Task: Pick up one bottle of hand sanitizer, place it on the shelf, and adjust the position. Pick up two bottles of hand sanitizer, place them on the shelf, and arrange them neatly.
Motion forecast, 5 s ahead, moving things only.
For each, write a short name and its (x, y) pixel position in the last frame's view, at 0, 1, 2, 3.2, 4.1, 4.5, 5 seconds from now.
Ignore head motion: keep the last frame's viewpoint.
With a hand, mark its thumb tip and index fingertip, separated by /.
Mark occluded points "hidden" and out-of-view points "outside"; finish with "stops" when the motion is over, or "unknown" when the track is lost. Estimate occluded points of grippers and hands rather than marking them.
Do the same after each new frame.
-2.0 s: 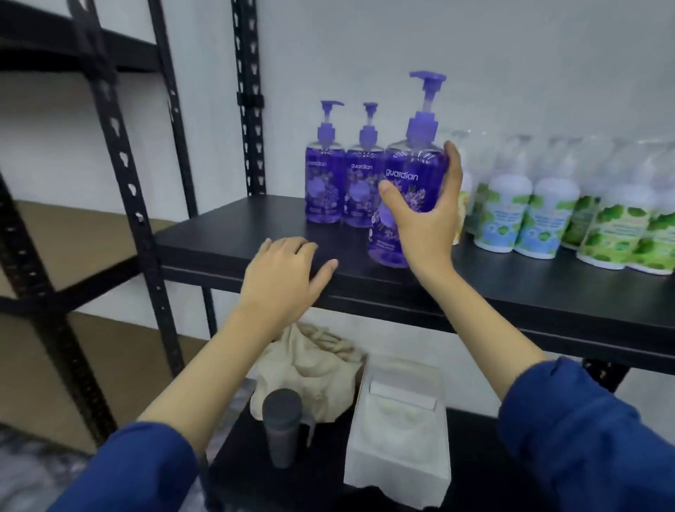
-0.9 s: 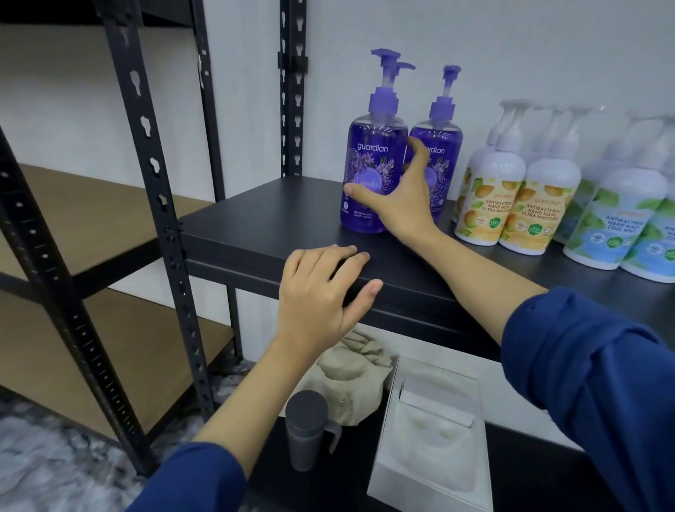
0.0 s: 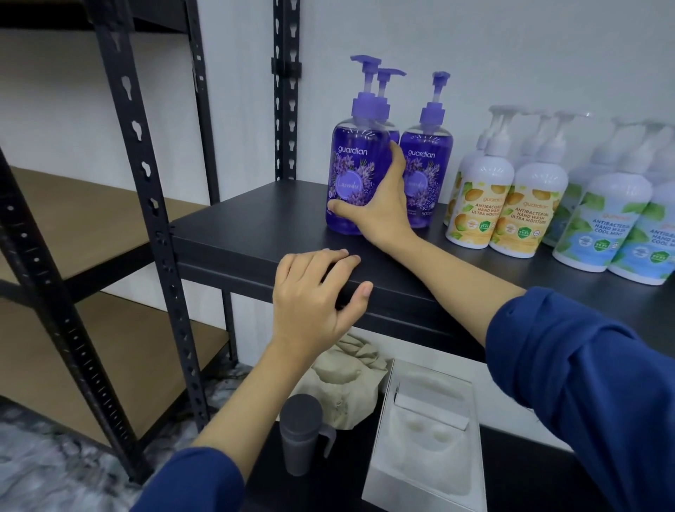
white pump bottle with orange label: hidden hidden outside outside outside outside (124, 322)
white pump bottle with green label: hidden hidden outside outside outside (179, 449) (300, 299)
left hand: (363, 269)/(349, 255) (342, 299)/(328, 274) outside outside outside outside (205, 314)/(4, 280)
right hand: (330, 202)/(391, 145) (349, 240)/(378, 224) outside outside outside (157, 441)/(190, 390) (266, 265)/(318, 200)

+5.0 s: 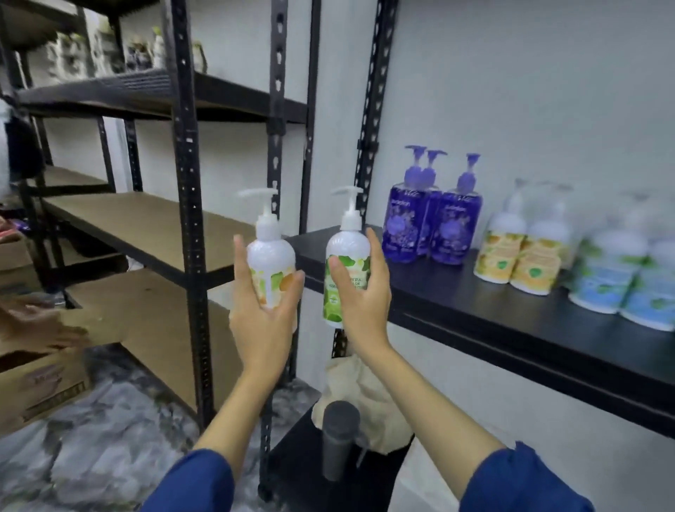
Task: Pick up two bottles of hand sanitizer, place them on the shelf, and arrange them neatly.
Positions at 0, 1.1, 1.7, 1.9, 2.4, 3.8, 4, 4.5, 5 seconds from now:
white pump bottle with orange label: (270, 266) outside outside outside outside outside outside outside (524, 235)
white pump bottle with green label: (347, 270) outside outside outside outside outside outside outside outside
left hand: (300, 276)/(236, 240) outside outside outside outside outside outside outside/(645, 215) (543, 240)/(504, 200)
right hand: (333, 257)/(366, 227) outside outside outside outside outside outside outside (547, 312)/(547, 326)

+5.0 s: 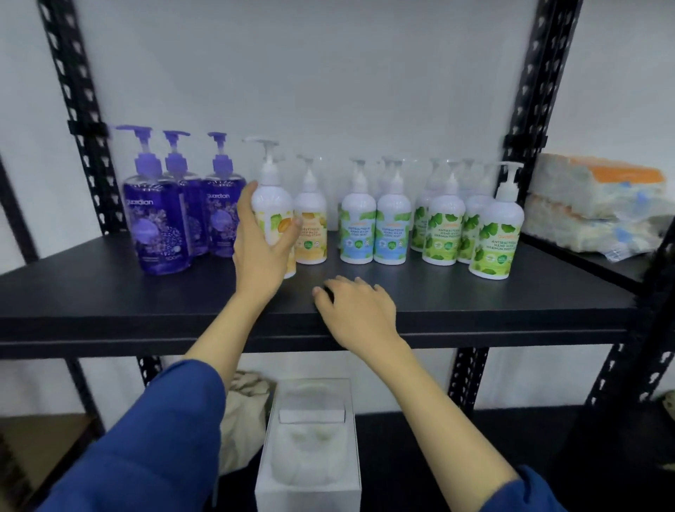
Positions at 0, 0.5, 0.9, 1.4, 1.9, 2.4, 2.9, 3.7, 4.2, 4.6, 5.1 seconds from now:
white pump bottle with orange label: (273, 216) (306, 231) stops
left hand: (297, 216)/(253, 181) (323, 232)/(290, 194) (325, 256)/(288, 207) (326, 260)/(296, 203) (325, 262)/(294, 197) (330, 263)/(298, 196) (328, 263)/(297, 196) (90, 349)/(68, 319) outside outside outside
right hand: (318, 283)/(326, 293) (329, 297)/(329, 303) (330, 294)/(330, 300) (330, 294)/(330, 297) (331, 294)/(330, 295) (330, 294)/(330, 295) (329, 299)/(328, 304) (216, 301)/(228, 305) outside outside outside

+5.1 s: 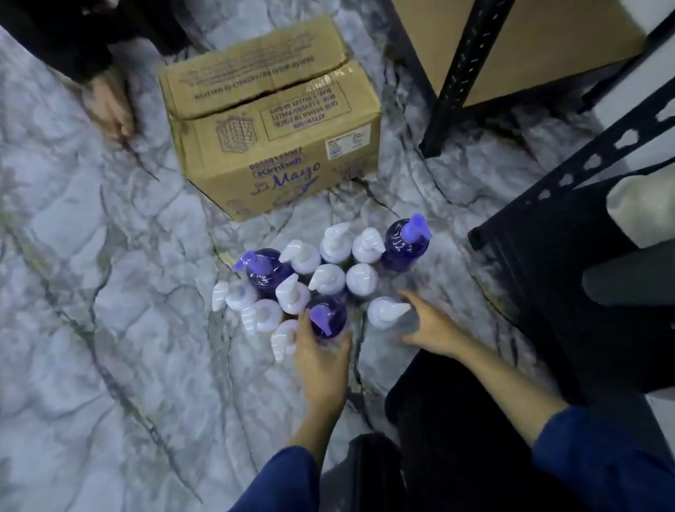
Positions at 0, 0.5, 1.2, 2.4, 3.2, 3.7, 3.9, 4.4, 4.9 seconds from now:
purple pump bottle: (326, 317) (338, 317) (347, 315) hidden hidden hidden hidden hidden hidden
white pump bottle with blue label: (384, 312) (384, 313) (400, 304) hidden hidden hidden hidden hidden hidden
left hand: (351, 331)/(320, 309) (367, 321)/(333, 309) (378, 330)/(334, 307) unknown
right hand: (402, 344)/(399, 294) (370, 337)/(380, 298) (389, 328)/(407, 294) unknown

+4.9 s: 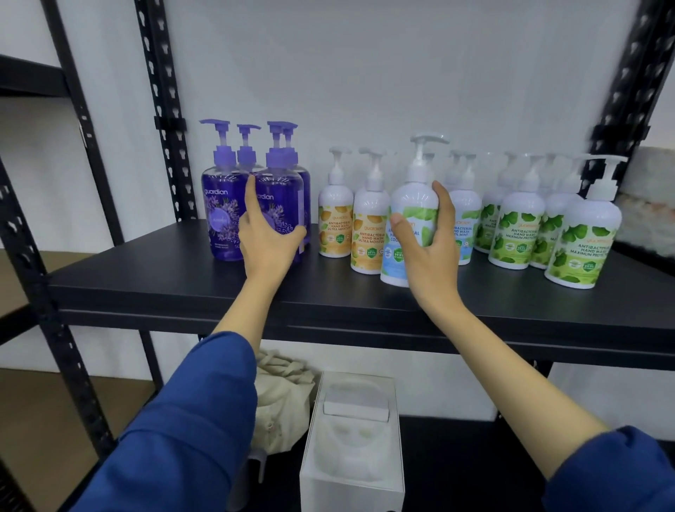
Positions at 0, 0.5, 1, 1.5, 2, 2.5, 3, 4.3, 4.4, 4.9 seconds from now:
white pump bottle with blue label: (412, 226) (412, 227) (410, 228) (413, 229) (468, 229) (473, 235) (465, 231) (473, 233) stops
left hand: (300, 226)/(247, 176) (298, 225)/(250, 178) (298, 223)/(251, 177) (303, 231)/(258, 187) (410, 307)/(385, 292) (406, 305)/(389, 293) stops
right hand: (394, 214)/(431, 181) (397, 214)/(433, 182) (398, 215)/(432, 183) (398, 215)/(433, 183) (454, 221)/(483, 197) (447, 248)/(494, 214) (447, 245)/(480, 209) (446, 265)/(492, 203) stops

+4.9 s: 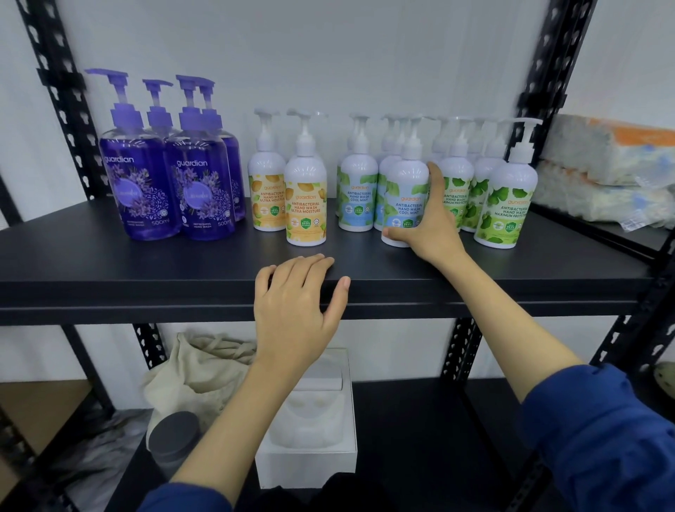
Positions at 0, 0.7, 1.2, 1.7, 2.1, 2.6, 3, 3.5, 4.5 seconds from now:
left hand: (340, 274)/(326, 263) (339, 278)/(316, 274) outside outside outside outside outside outside outside
right hand: (385, 230)/(427, 164) (408, 245)/(422, 244) (155, 296)/(173, 295) outside outside outside outside outside outside

